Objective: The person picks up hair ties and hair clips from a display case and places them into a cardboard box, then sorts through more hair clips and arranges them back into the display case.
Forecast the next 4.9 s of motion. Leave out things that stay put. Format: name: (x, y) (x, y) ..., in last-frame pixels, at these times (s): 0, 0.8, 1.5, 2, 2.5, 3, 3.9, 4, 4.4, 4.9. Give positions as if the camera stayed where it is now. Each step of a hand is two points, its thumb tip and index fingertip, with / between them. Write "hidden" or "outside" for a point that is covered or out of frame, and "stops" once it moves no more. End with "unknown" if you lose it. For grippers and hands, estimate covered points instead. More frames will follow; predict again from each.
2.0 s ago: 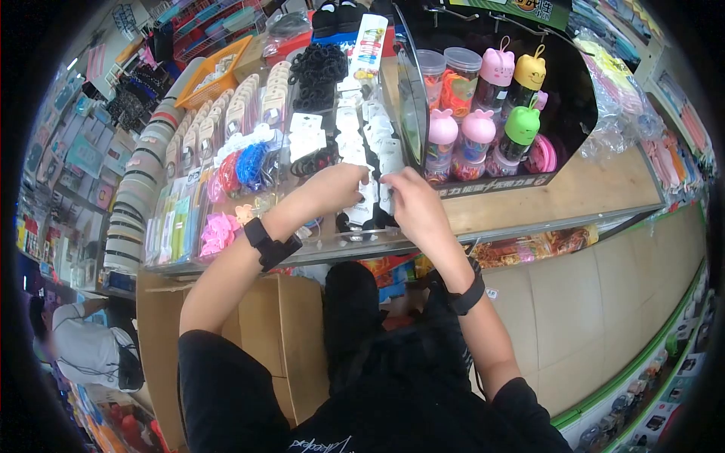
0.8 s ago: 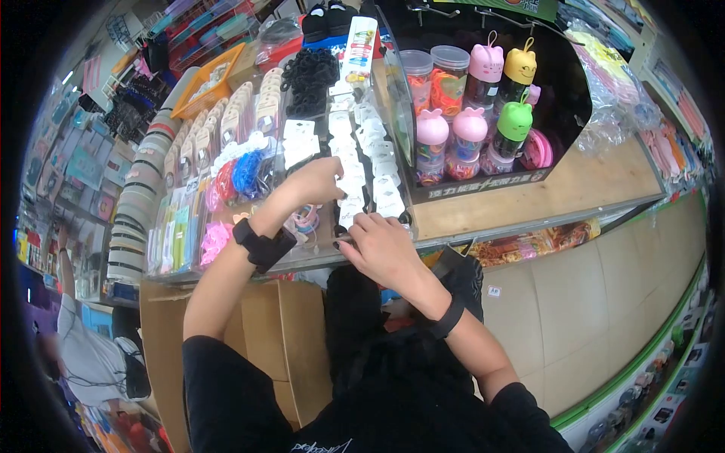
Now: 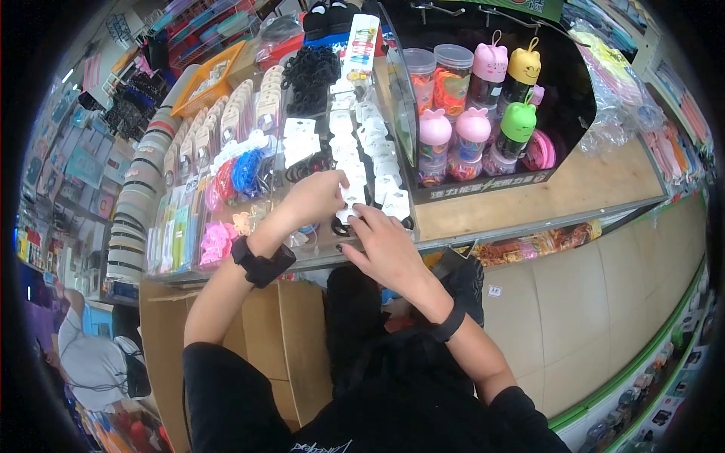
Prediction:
left hand: (342, 201)/(343, 192) (339, 192)/(344, 184) (334, 186)/(351, 176) (346, 196)/(356, 195) (336, 194)/(349, 185) (376, 340)/(384, 333) (393, 323)/(398, 318) (392, 324)/(396, 316) (387, 330)/(389, 317) (384, 330)/(383, 319)
right hand: (347, 247)/(355, 221) (379, 225)/(366, 212) (370, 227)/(369, 209) (371, 226)/(370, 218) (422, 219)/(417, 211) (372, 226)/(370, 210) (438, 217)/(440, 217) (435, 219)/(437, 218) (428, 227)/(430, 219) (365, 247)/(374, 222)

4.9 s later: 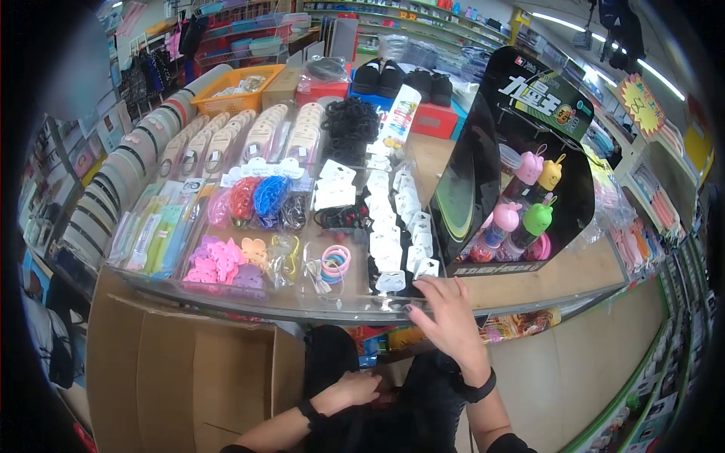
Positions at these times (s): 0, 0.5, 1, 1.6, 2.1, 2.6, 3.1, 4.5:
right hand: (412, 307)/(422, 285) (394, 185)/(395, 182) (407, 194)/(411, 184) (368, 201)/(378, 190) (379, 171)/(386, 165) (381, 172)/(376, 169) (380, 174)/(391, 172) (389, 137)/(396, 148)

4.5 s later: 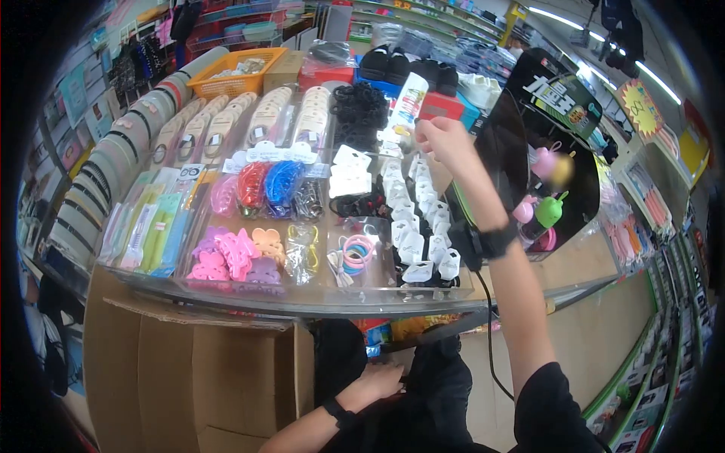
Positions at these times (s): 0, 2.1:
left hand: (402, 386)/(397, 372) outside
right hand: (417, 125)/(421, 136) (505, 283)/(505, 281)

